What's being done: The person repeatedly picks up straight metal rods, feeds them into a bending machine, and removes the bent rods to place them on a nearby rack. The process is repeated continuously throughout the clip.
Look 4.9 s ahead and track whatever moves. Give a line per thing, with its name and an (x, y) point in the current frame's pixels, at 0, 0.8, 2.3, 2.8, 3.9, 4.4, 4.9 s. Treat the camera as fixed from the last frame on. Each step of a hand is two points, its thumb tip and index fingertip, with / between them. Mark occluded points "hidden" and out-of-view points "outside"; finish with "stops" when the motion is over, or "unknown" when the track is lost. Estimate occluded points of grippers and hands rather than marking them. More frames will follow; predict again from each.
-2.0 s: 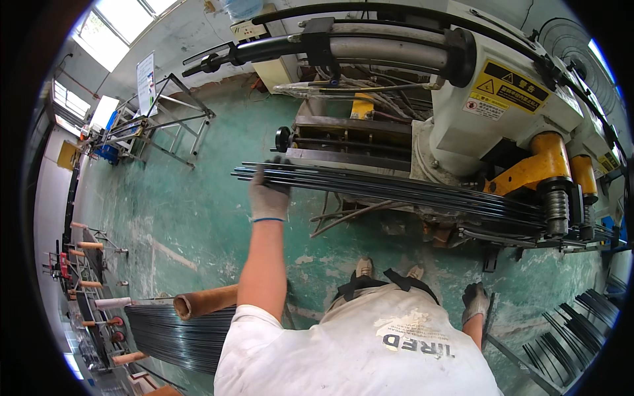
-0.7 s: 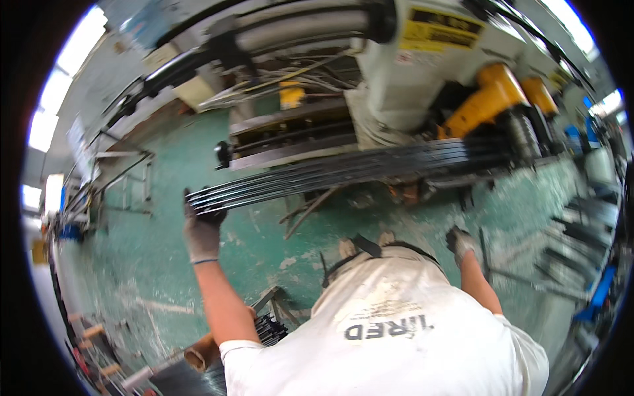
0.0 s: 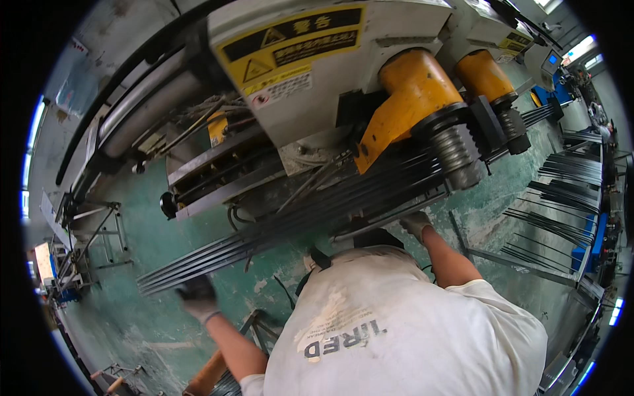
bundle of black metal rods: (396, 183) (396, 183) (434, 164) (479, 163) (480, 162) (476, 160) (471, 158)
left hand: (176, 284)/(179, 268) (238, 252)/(248, 257) outside (562, 39)/(538, 26) (558, 21)/outside unknown
right hand: (399, 215)/(401, 222) (414, 224)/(411, 228) (478, 119)/(471, 115) (475, 115)/(471, 108) (473, 113)/(469, 106) (464, 110)/(462, 103) (451, 118)/(446, 116)

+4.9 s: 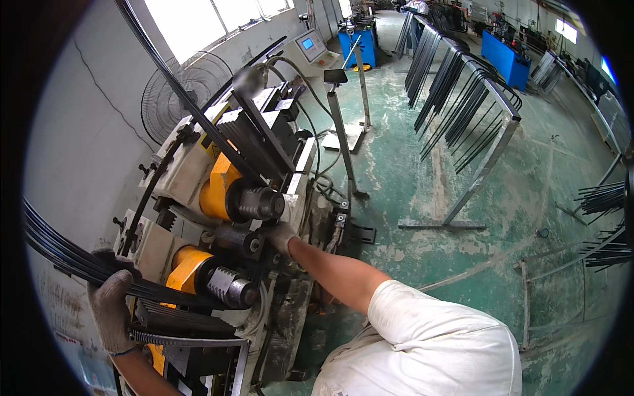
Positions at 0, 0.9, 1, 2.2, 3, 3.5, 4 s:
bundle of black metal rods: (263, 259) (260, 259) (265, 258) (539, 171) hidden hidden hidden
left hand: (120, 273)/(112, 250) (118, 283)/(118, 273) (120, 281)/(110, 263) (407, 313)/(406, 303) (446, 317)/(436, 320) outside unknown
right hand: (257, 232)/(260, 229) (257, 237)/(259, 236) (258, 237)/(260, 234) (525, 138)/(525, 140) (483, 108)/(483, 100) (448, 281)/(442, 274) outside

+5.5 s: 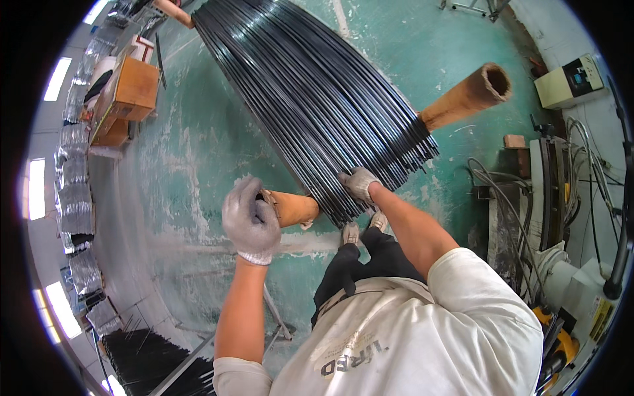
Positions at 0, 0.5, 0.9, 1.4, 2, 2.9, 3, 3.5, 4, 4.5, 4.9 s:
bundle of black metal rods: (282, 114) (345, 181) (385, 281) (448, 341) (517, 384) (542, 361) (544, 357) (549, 363) (547, 358) (561, 367) (576, 350)
left hand: (260, 203)/(258, 184) (347, 228)/(350, 227) (355, 210)/(359, 212) (440, 274)/(445, 266) (564, 322)/(570, 310) (578, 258)/(573, 261) (577, 262)/(572, 263) (583, 233)/(582, 235) (579, 260)/(577, 263) (571, 283)/(570, 282) (584, 245)/(583, 245)
right hand: (338, 179)/(350, 176) (425, 315)/(434, 315) (433, 351)/(436, 353) (461, 372)/(465, 372) (485, 381)/(487, 376) (523, 378)/(526, 373) (526, 372)/(528, 367) (528, 370)/(530, 365) (512, 379)/(513, 373) (494, 365)/(494, 361) (470, 349)/(468, 347)

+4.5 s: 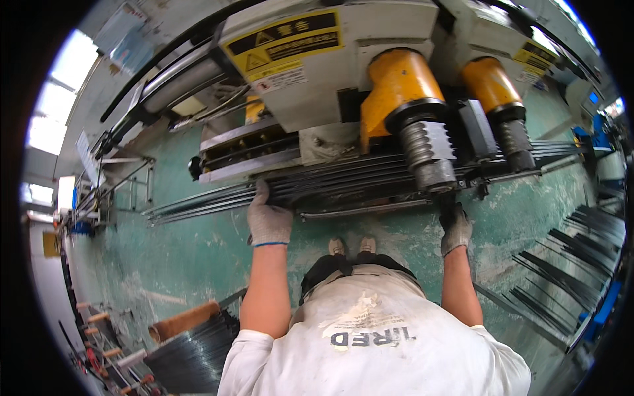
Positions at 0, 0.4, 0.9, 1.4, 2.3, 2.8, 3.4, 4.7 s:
bundle of black metal rods: (381, 175) (284, 198) (196, 217) (230, 208) (383, 167) (383, 167) (399, 165) (471, 183)
left hand: (261, 179)/(266, 173) (206, 194)/(214, 183) (149, 214)/(149, 206) (144, 219)/(148, 206) (287, 223)/(286, 212) (277, 214)/(284, 211) (201, 199)/(215, 182) outside
right hand: (460, 204)/(457, 200) (441, 232)/(437, 235) (401, 271)/(400, 275) (400, 265)/(402, 272) (432, 221)/(434, 226) (432, 233)/(431, 236) (492, 167)/(484, 161) (483, 135)/(476, 132)

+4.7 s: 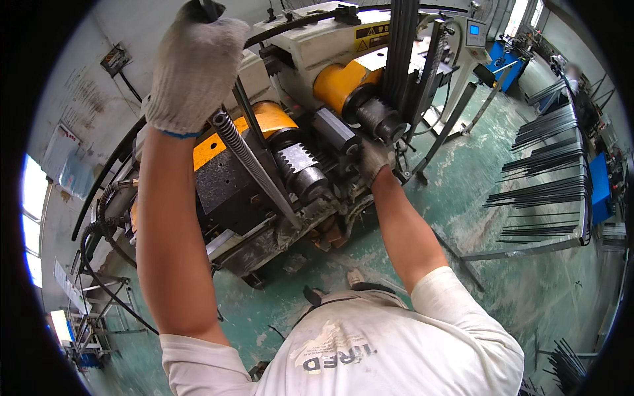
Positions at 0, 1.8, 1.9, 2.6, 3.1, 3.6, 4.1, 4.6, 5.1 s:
bundle of black metal rods: (342, 173) (346, 167) (345, 168) (340, 167) (341, 169) (412, 208) (567, 274) (582, 200) (556, 204)
left hand: (214, 41)/(222, 38) (203, 55)/(220, 40) (203, 57)/(221, 43) (176, 90)/(186, 71) (167, 101)/(189, 73) (156, 214)/(139, 154) (416, 294)/(421, 282) (490, 281)/(485, 271) (422, 349)/(413, 345)
right hand: (354, 130)/(351, 132) (356, 145)/(353, 142) (356, 147)/(354, 144) (350, 146)/(346, 142) (344, 148)/(343, 145) (405, 180)/(399, 177) (569, 257)/(565, 261) (587, 213)/(584, 215) (538, 233)/(541, 227)

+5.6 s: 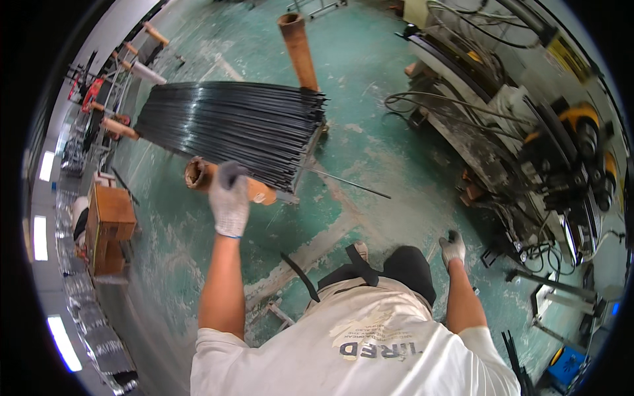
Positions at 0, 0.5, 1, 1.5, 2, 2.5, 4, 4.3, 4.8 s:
bundle of black metal rods: hidden hidden (221, 142) (221, 143) (217, 131) (281, 157) (551, 142) (561, 141) (558, 154)
left hand: (241, 177)/(237, 165) (193, 152)/(191, 144) (198, 149)/(193, 142) (197, 150)/(193, 142) (205, 142)/(202, 134) (259, 148)/(268, 150) (438, 11)/(444, 16) (451, 19)/(458, 25) (461, 29)/(465, 38)
right hand: (441, 240)/(450, 231) (349, 187)/(350, 189) (270, 173)/(277, 158) (273, 162)/(280, 161) (270, 145)/(288, 146) (443, 221)/(452, 222) (579, 215)/(575, 211) (584, 196)/(583, 193) (587, 199)/(582, 198)

